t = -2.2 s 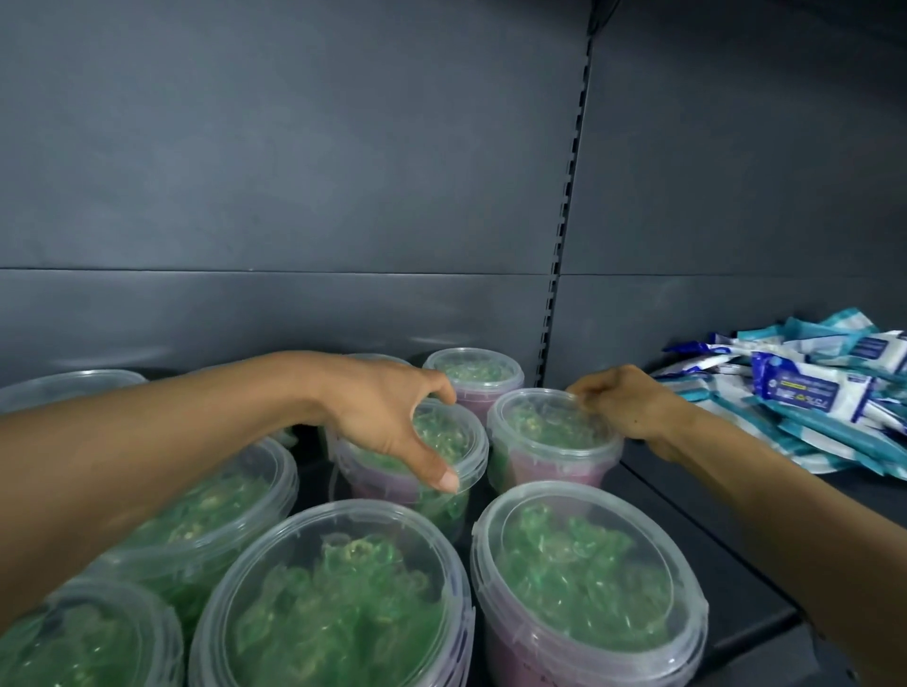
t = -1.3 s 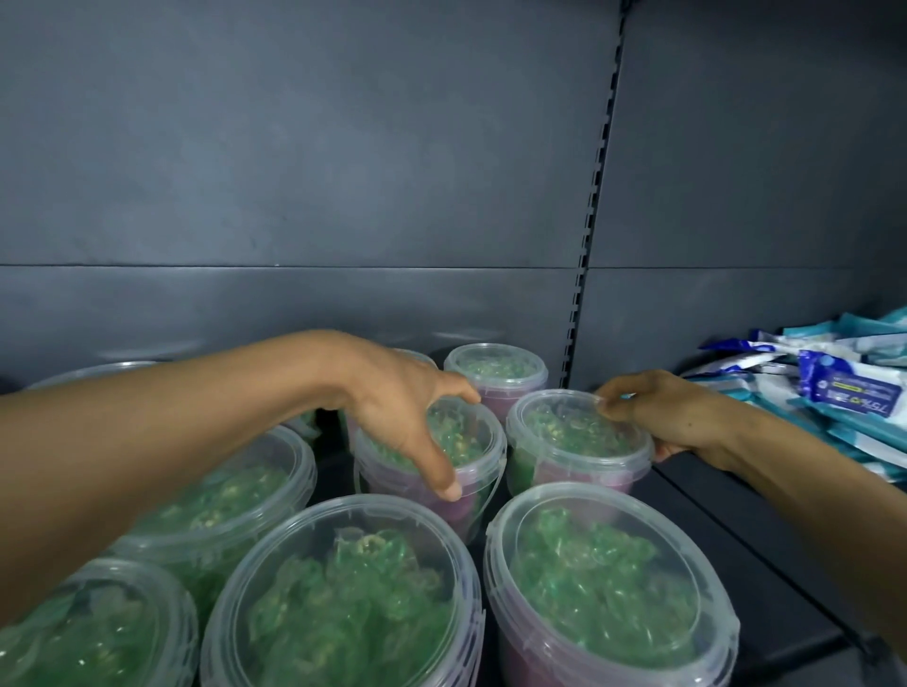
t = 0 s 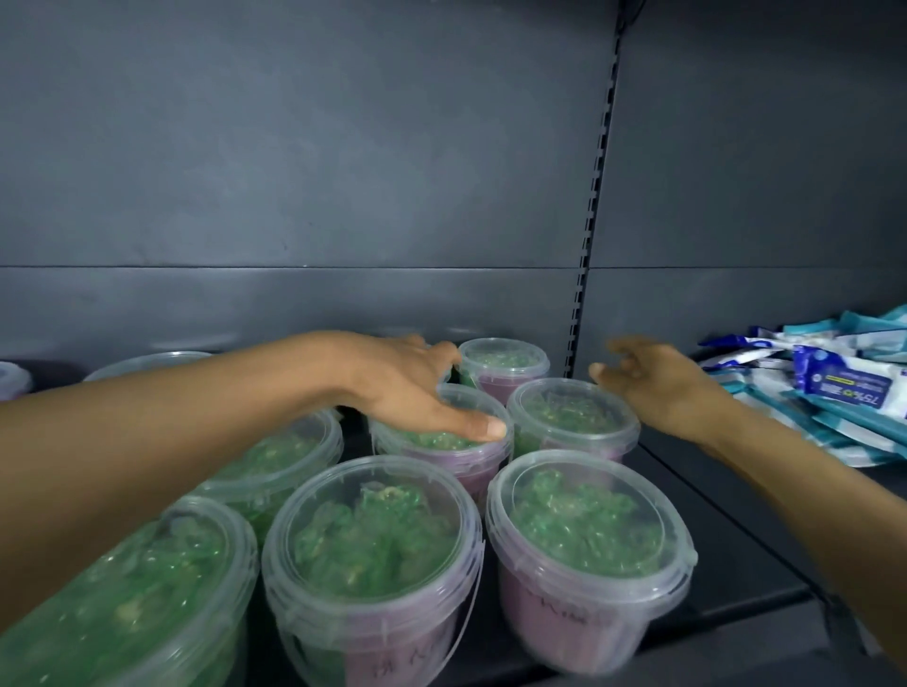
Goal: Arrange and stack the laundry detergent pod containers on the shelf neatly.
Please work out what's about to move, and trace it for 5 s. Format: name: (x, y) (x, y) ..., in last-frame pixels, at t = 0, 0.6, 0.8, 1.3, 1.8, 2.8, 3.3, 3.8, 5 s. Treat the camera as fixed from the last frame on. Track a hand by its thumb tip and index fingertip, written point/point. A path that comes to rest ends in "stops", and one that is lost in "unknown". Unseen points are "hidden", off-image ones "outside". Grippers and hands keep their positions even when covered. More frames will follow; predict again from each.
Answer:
clear tub of green laundry pods: (442, 442) (445, 489) (445, 489) (445, 489) (445, 489) (445, 489) (445, 489) (445, 489) (454, 488)
clear tub of green laundry pods: (572, 422) (572, 422) (572, 422) (572, 422) (572, 422) (572, 422) (572, 422) (572, 422) (581, 467)
clear tub of green laundry pods: (374, 567) (410, 551) (413, 550) (422, 411) (434, 378) stops
clear tub of green laundry pods: (588, 555) (571, 553) (587, 564) (640, 362) (585, 368) (586, 367) (585, 367) (585, 368) (577, 365)
left hand: (508, 437)/(468, 362) outside/(425, 463) (440, 664)/(419, 457) (419, 471)/(454, 296) (420, 398)/(477, 304) (508, 360)/(459, 298) (503, 359)/(457, 298) (526, 338)/(449, 283) (500, 517)/(390, 406)
right hand: (584, 369)/(599, 349) (513, 631)/(556, 462) (545, 630)/(572, 472) (664, 400)/(623, 297) (643, 389)/(568, 327) (606, 372)/(580, 320) (599, 369)/(580, 319) (583, 367)/(584, 314) (571, 495)/(603, 392)

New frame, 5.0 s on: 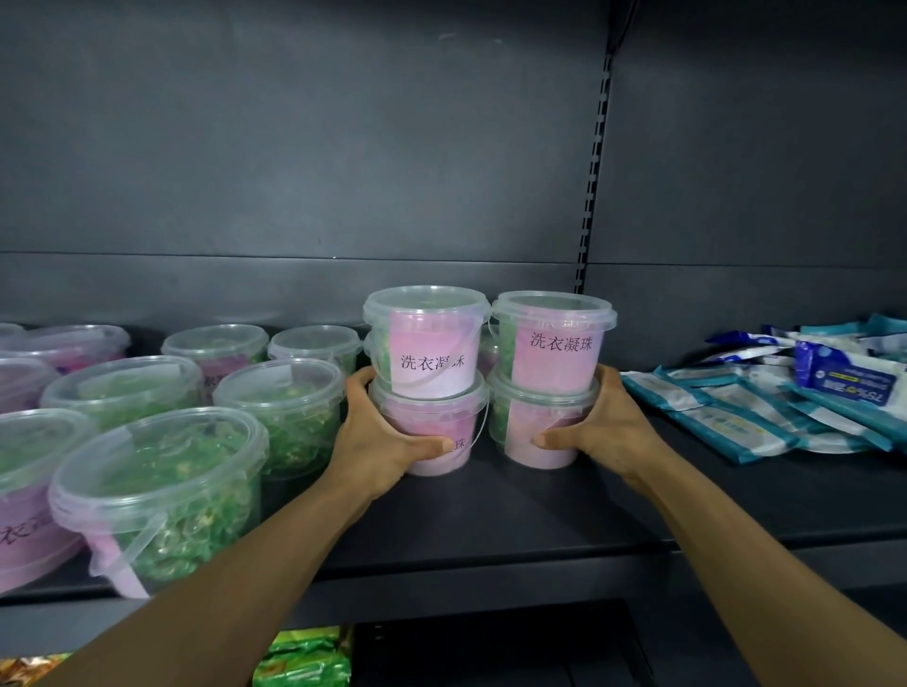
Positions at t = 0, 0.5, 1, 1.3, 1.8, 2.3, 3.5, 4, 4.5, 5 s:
clear tub of green laundry pods: (541, 424) (542, 425) (522, 434) stops
clear tub of green laundry pods: (427, 341) (427, 342) (417, 358) stops
clear tub of green laundry pods: (163, 499) (163, 499) (163, 499) (163, 499) (163, 499) (215, 507) (279, 315) (252, 326) (275, 342) (279, 344)
clear tub of green laundry pods: (281, 415) (281, 415) (281, 415) (281, 415) (281, 415) (281, 415) (274, 443) (266, 432) (257, 434) (276, 438)
left hand: (462, 451)/(387, 366) (456, 453)/(390, 363) (398, 428)/(368, 341) (200, 377)/(218, 334) (165, 417)/(201, 392) (189, 442)/(183, 447) (255, 400)/(299, 389) (201, 395)/(234, 388) (202, 404)/(260, 332) (234, 413)/(273, 356)
right hand: (533, 447)/(576, 368) (530, 445)/(583, 367) (554, 360)/(593, 305) (397, 362)/(395, 313) (184, 457)/(225, 407) (247, 524)/(236, 438) (225, 325)/(301, 246) (221, 340)/(256, 273) (286, 347)/(275, 294) (299, 338)/(274, 299)

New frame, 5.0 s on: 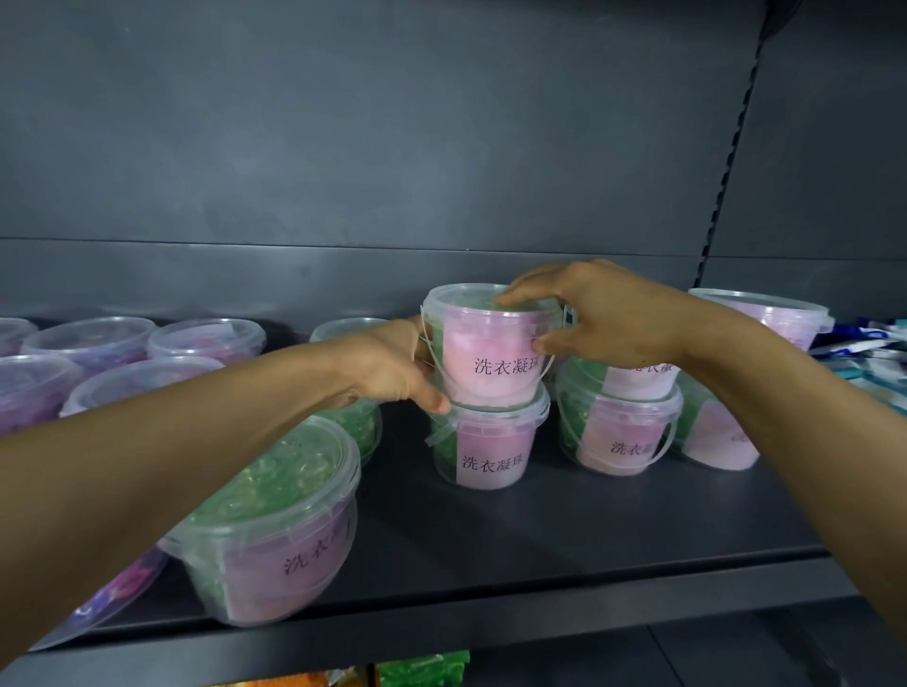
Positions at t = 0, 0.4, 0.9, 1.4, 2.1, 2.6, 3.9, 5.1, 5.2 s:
clear tub of green laundry pods: (490, 344) (496, 345) (499, 346) (505, 347) (508, 347) (504, 333) stops
clear tub of green laundry pods: (266, 521) (266, 521) (266, 521) (266, 521) (266, 521) (266, 521) (378, 519) (407, 525) (415, 523)
clear tub of green laundry pods: (347, 425) (347, 425) (347, 425) (347, 425) (347, 425) (347, 425) (321, 424) (317, 440) (318, 440)
left hand: (445, 415)/(462, 355) (447, 420)/(458, 349) (442, 418)/(458, 348) (441, 394)/(445, 394) (436, 391)/(446, 386) (412, 370)/(417, 342) (322, 384)/(342, 372) (298, 446)/(327, 389) (287, 455)/(331, 387)
right hand: (530, 339)/(490, 298) (546, 337)/(498, 299) (548, 336)/(498, 299) (552, 335)/(511, 306) (551, 339)/(519, 309) (533, 349)/(509, 268) (381, 581)/(350, 443) (412, 611)/(419, 483) (424, 604)/(438, 486)

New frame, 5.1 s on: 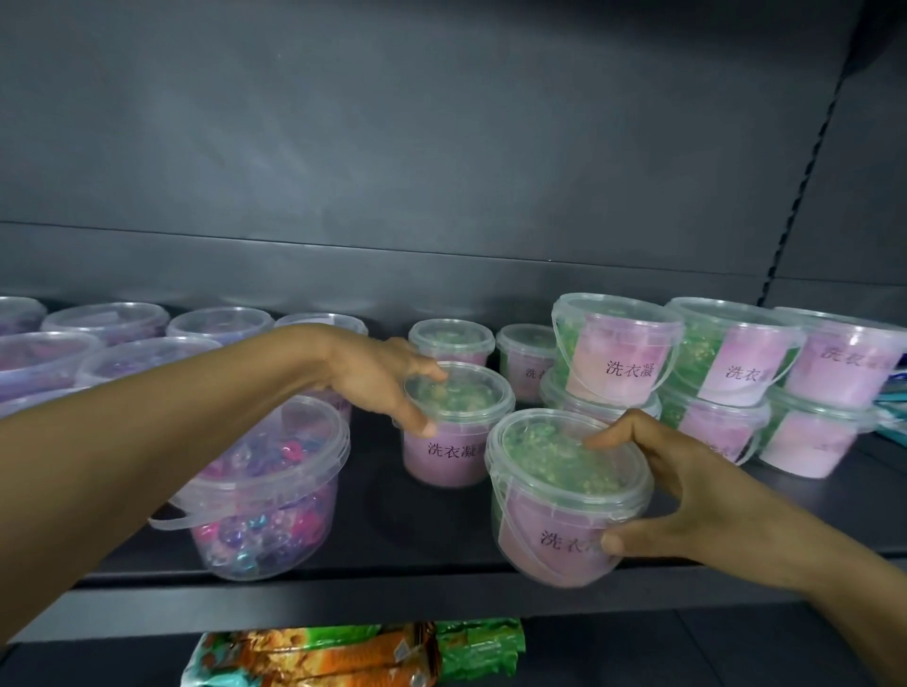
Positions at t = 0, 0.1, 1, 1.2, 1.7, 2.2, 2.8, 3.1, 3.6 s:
clear tub of green laundry pods: (567, 496) (567, 496) (470, 344) (478, 344) (479, 344) (486, 344) (489, 344) stops
clear tub of green laundry pods: (453, 424) (455, 424) (462, 431) (470, 431) (475, 432) (482, 431) (490, 432) (493, 433) (497, 435)
left hand: (440, 427)/(447, 381) (430, 435)/(450, 379) (416, 423)/(422, 356) (430, 425)/(431, 355) (433, 420)/(441, 354) (447, 422)/(449, 352) (454, 423)/(456, 350) (456, 422)/(455, 349) (359, 374)/(360, 328)
right hand: (592, 562)/(579, 460) (594, 560)/(588, 466) (465, 340)/(516, 306) (485, 342)/(522, 313) (518, 340)/(524, 314) (545, 341)/(541, 322) (554, 339)/(546, 322) (553, 338)/(547, 321) (517, 383)/(505, 312)

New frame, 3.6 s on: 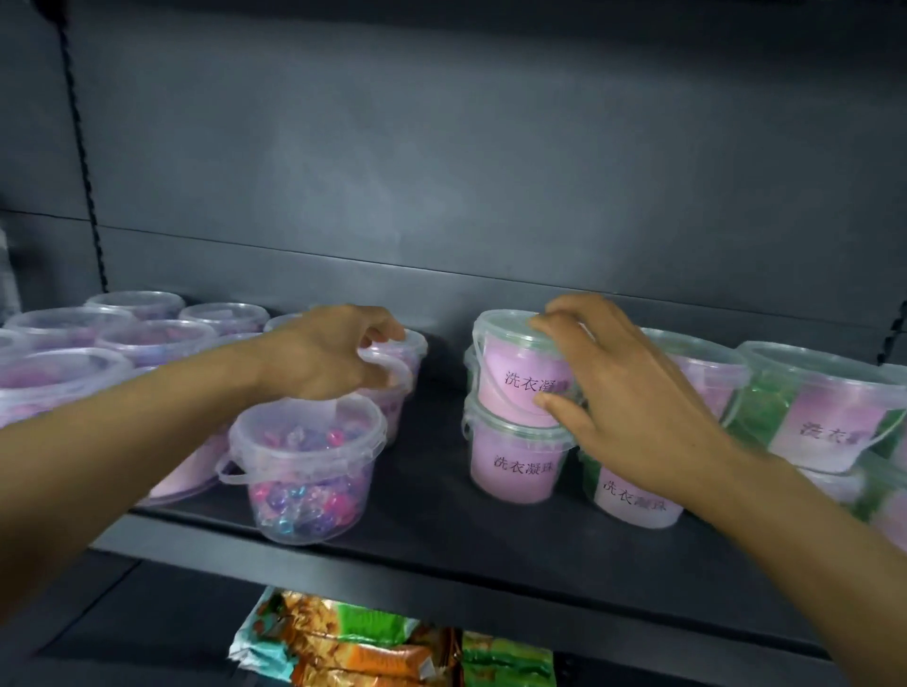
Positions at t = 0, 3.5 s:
left hand: (400, 379)/(408, 339) (336, 335)/(314, 329)
right hand: (544, 405)/(538, 335) (428, 361)/(425, 357)

